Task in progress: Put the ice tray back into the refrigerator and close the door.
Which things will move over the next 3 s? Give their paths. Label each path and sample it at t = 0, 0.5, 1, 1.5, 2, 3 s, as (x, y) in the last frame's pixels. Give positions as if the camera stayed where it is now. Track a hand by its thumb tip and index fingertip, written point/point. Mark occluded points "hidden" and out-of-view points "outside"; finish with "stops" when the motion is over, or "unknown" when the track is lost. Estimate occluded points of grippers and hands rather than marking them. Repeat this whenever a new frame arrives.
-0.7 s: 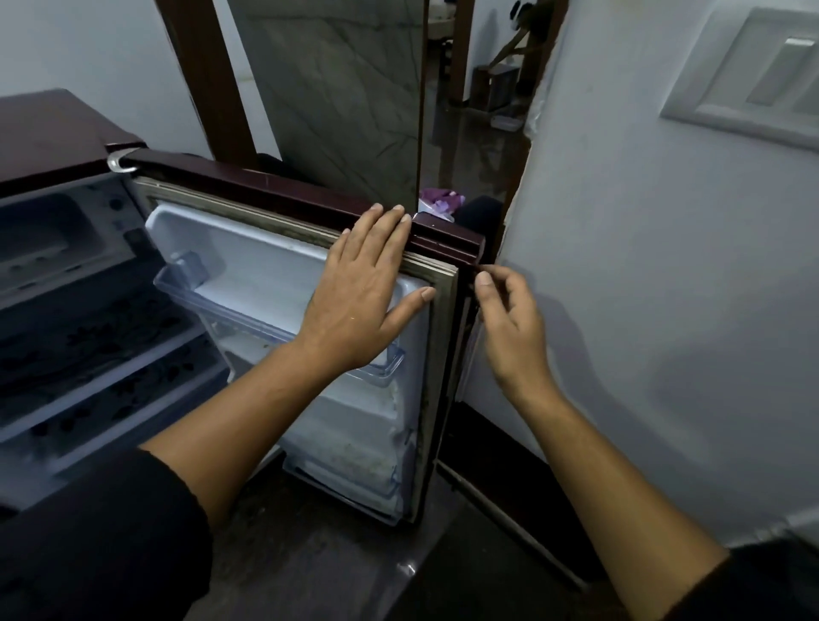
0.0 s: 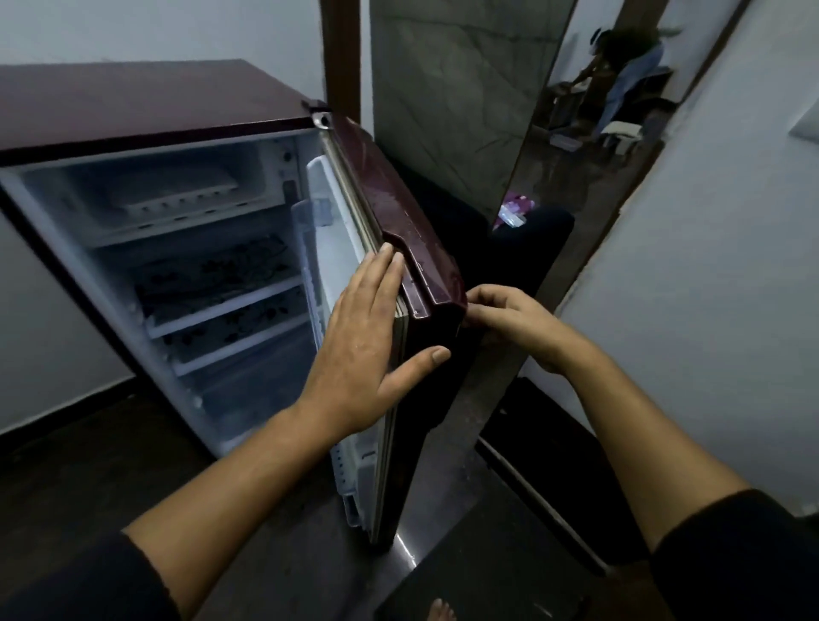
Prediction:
maroon refrigerator door: (407, 352) (262, 355) (228, 283) (215, 256) (160, 260) (183, 269)
left hand: (433, 342)/(382, 257) (173, 336)/(86, 280) (39, 274)/outside (4, 231)/outside outside outside
right hand: (448, 309)/(446, 315) (224, 321)/(224, 361) (75, 272)/(98, 325) (41, 232)/(62, 281) outside/(43, 156) (43, 142)/(73, 140)

